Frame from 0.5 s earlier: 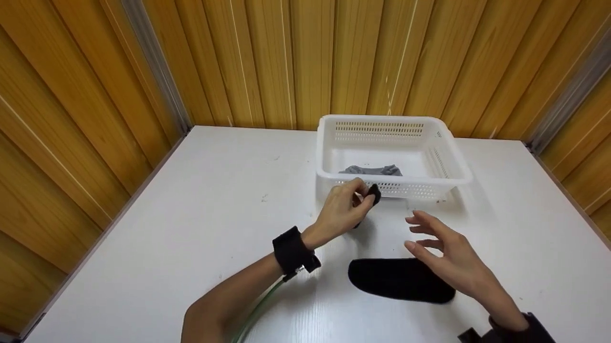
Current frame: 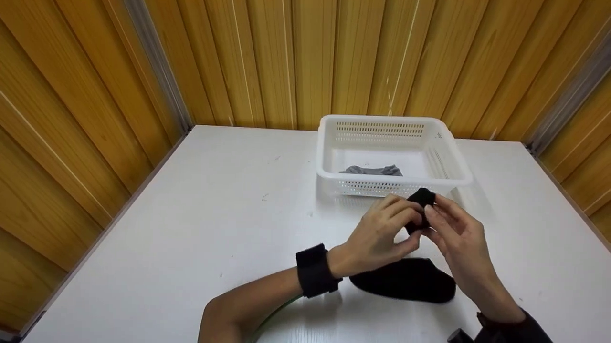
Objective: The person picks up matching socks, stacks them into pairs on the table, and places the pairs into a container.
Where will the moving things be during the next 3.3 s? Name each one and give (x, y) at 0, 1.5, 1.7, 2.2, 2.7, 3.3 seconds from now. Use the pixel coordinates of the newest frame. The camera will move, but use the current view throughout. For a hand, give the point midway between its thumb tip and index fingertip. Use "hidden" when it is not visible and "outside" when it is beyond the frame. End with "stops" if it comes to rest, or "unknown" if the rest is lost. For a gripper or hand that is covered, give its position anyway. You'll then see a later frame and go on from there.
black ankle sock: (420, 206) (444, 240) (440, 244) (413, 261) (404, 276) (403, 277)
left hand: (425, 231) (399, 219) (394, 216) (375, 245) (363, 266) (360, 266)
right hand: (433, 206) (500, 235) (493, 241) (459, 258) (442, 259) (447, 278)

